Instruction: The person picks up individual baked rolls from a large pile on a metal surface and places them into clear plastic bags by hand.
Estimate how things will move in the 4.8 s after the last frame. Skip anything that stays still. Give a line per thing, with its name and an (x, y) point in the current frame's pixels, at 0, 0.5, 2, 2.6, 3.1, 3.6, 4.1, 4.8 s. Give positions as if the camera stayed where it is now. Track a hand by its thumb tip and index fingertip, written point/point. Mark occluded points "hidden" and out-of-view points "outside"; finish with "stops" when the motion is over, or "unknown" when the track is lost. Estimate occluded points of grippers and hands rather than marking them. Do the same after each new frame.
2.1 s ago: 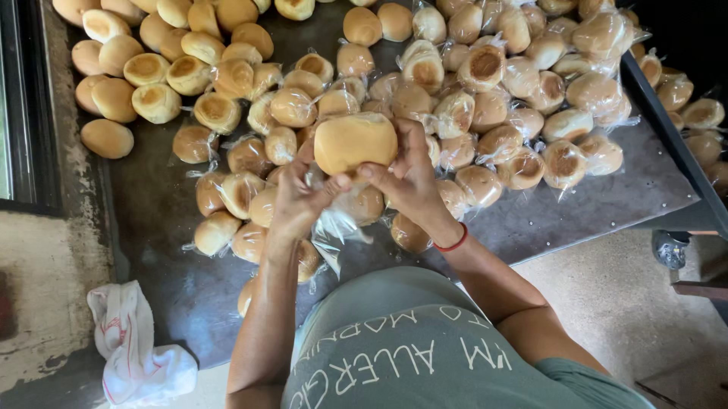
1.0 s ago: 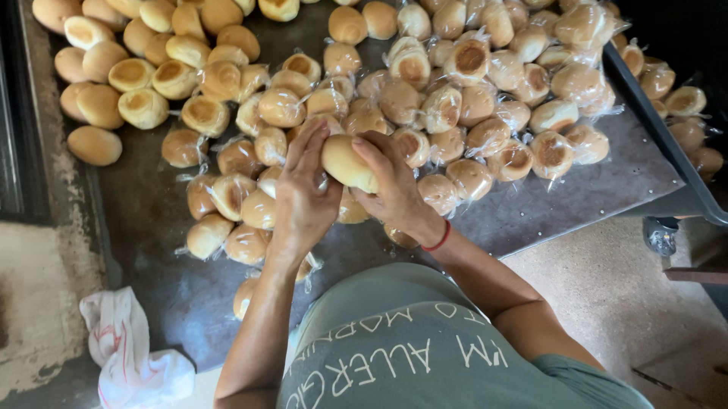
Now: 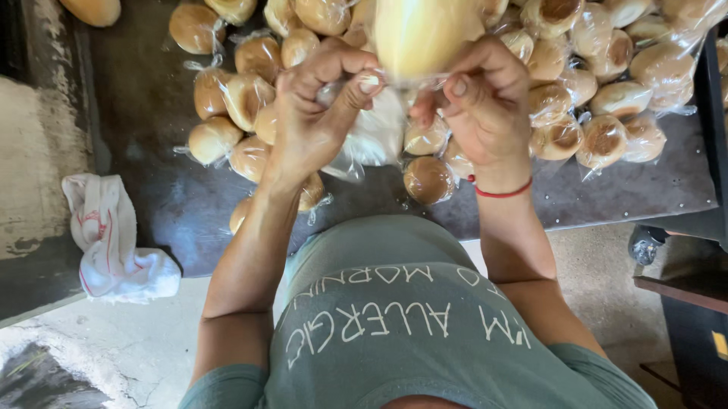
bunch of clear plastic bags: (366, 134) (347, 166) (360, 116) (362, 103) (291, 43) (264, 53) (330, 76) (312, 69)
golden bread roll: (423, 34) (385, 120) hidden hidden outside stops
golden bread roll: outside outside outside outside outside outside (393, 43) (397, 45)
golden bread roll: outside outside outside outside outside outside outside (336, 28)
left hand: (375, 79)/(377, 73) (379, 95)/(391, 86) (364, 31)/(343, 11) (346, 40)/(350, 45) (276, 69)/(295, 47) (299, 62)/(291, 33) (343, 84)/(333, 47) (337, 88)/(322, 38)
right hand: (452, 86)/(449, 81) (397, 81)/(387, 79) (387, 51)/(385, 56) (374, 32)/(382, 35) outside outside (388, 59)/(384, 26) (423, 52)/outside

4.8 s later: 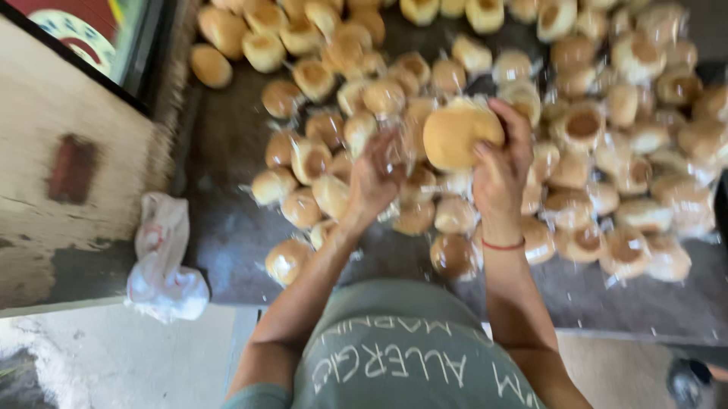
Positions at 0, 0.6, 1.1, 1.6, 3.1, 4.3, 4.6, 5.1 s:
bunch of clear plastic bags: (381, 142) (345, 148) (374, 170) (408, 195) (370, 177) (388, 186) (328, 131) (350, 174)
golden bread roll: (461, 136) (430, 147) (425, 153) (457, 115) (398, 155) (497, 124) (531, 114) (531, 114)
golden bread roll: (419, 125) (419, 125) (419, 125) (419, 125) (419, 125) (419, 125) (425, 127) (403, 112)
left hand: (398, 160)/(394, 120) (403, 162)/(414, 109) (399, 160)/(434, 129) (423, 157)/(422, 151) (399, 117)/(393, 120) (375, 139)/(382, 144) (367, 137)/(368, 134) (393, 147)/(376, 107)
right hand: (477, 144)/(491, 102) (424, 170)/(431, 129) (437, 160)/(441, 139) (489, 164)/(484, 162) (437, 144)/(432, 144) (423, 149)/(427, 152) (413, 131)/(447, 109) (425, 123)/(429, 89)

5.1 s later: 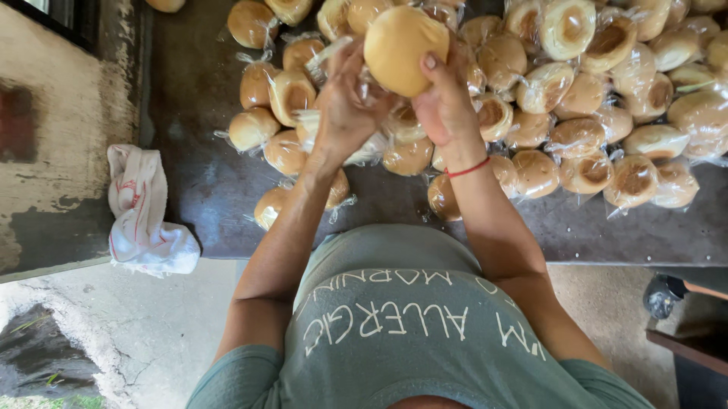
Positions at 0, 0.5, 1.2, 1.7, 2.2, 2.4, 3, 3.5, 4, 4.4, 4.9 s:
bunch of clear plastic bags: (341, 125) (312, 97) (298, 101) (287, 104) (340, 76) (315, 59) (370, 137) (412, 130) (400, 132) (316, 36) (311, 43)
golden bread roll: (406, 50) (402, 81) (412, 162) (422, 61) (420, 133) (410, 125) (409, 114) (458, 52) outside stops
left hand: (390, 92)/(369, 42) (381, 106)/(387, 50) (392, 85)/(393, 64) (394, 66)/(393, 69) (419, 97)/(416, 87) (408, 87)/(408, 78) (399, 60)/(394, 53) (413, 53)/(407, 38) (383, 43)/(393, 51) (297, 36)/(289, 35) (301, 41)/(295, 20)
right hand: (428, 62)/(433, 18) (388, 117)/(392, 55) (449, 84)/(448, 93) (435, 94)/(437, 97) (427, 82)/(424, 82) (418, 93)/(418, 88) (455, 79)/(454, 84) (427, 85)/(424, 77) (412, 42)/(419, 43) outside outside

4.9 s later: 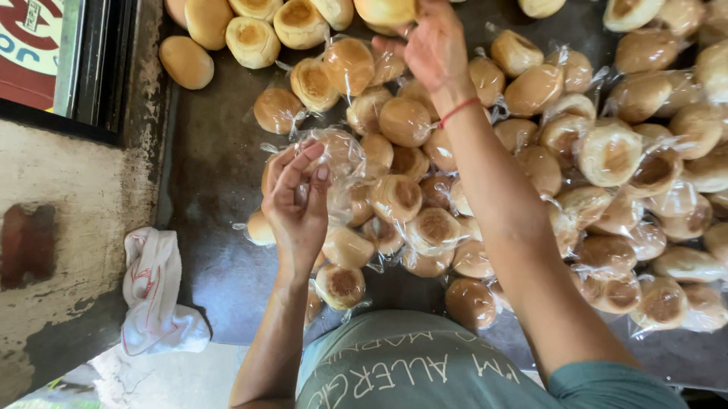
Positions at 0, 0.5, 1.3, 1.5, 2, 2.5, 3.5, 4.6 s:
bunch of clear plastic bags: (332, 170) (384, 244) (358, 294) (322, 244) (384, 283) (356, 206) (419, 251) (377, 192)
golden bread roll: (384, 9) (394, 159) (423, 261) (432, 302) (452, 195) (430, 276) (554, 202) hidden
left hand: (322, 168)/(317, 149) (381, 195)/(362, 136) (397, 247)/(417, 234) (421, 233)/(417, 225) (413, 218)/(418, 214) (434, 248)/(444, 238) (420, 202)/(416, 182) (351, 177)/(350, 177)
right hand: (424, 2)/outside (411, 182)/(422, 114) (465, 247)/(463, 244) (467, 227)/(464, 234) (431, 253)/(430, 252) (451, 218)/(450, 216) (476, 224)/(477, 210) (441, 140)/(445, 140)

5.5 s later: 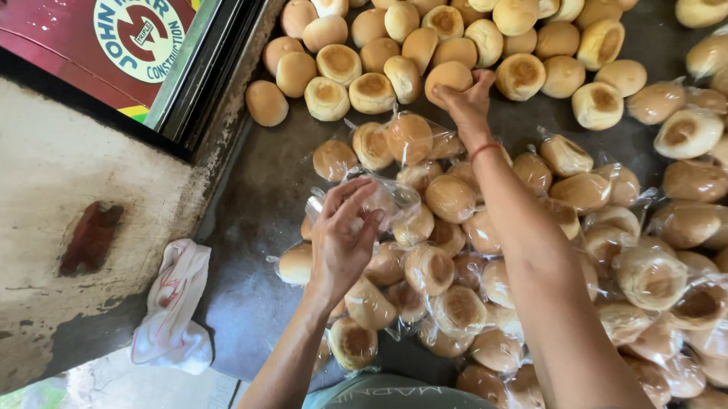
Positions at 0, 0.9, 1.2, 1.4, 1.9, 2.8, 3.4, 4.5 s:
bunch of clear plastic bags: (370, 204) (351, 291) (356, 298) (359, 303) (381, 348) (446, 379) (447, 331) (452, 334)
golden bread roll: (448, 83) (444, 293) (440, 352) (454, 377) (495, 283) (457, 315) (518, 267) hidden
left hand: (373, 215)/(373, 190) (418, 324)/(451, 281) (422, 350)/(450, 342) (443, 329)/(448, 324) (453, 300)/(450, 301) (468, 316)/(473, 307) (460, 297)/(452, 260) (452, 280)/(450, 280)
right hand: (435, 89)/(469, 67) (436, 312)/(439, 277) (484, 355)/(486, 343) (494, 338)/(492, 339) (474, 351)/(476, 354) (473, 327)/(485, 321) (551, 323)/(549, 317) (513, 259)/(515, 262)

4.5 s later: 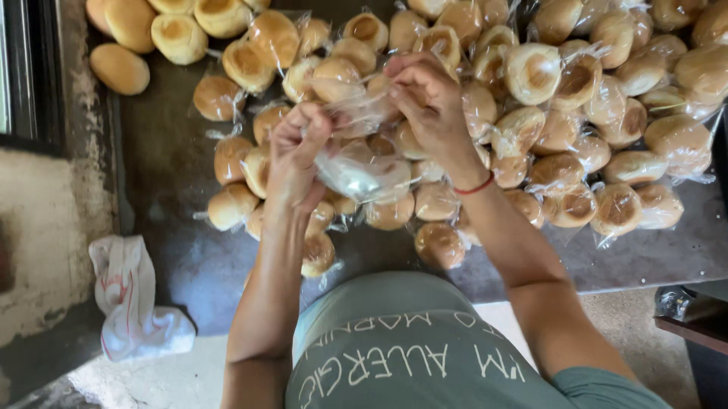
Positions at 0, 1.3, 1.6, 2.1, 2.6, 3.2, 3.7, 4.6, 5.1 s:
bunch of clear plastic bags: (358, 170) hidden hidden hidden (240, 206) (287, 148) (358, 260) (372, 198) (373, 230)
golden bread roll: hidden (376, 133) (379, 151) (399, 262) (394, 135) (381, 212) (376, 196) (436, 132) (476, 91)
left hand: (336, 120)/(336, 123) (351, 147)/(349, 94) (363, 169)/(376, 123) (365, 191)/(365, 178) (346, 155)/(346, 153) (374, 183)/(375, 170) (362, 164)/(364, 162) (359, 141)/(360, 131) (342, 158)/(350, 161)
right hand: (389, 89)/(391, 91) (375, 143)/(391, 104) (385, 181)/(385, 134) (409, 192)/(407, 195) (386, 183)/(388, 181) (390, 161)/(389, 162) (393, 172)/(388, 164) (403, 141)/(402, 147) (359, 163)/(369, 160)

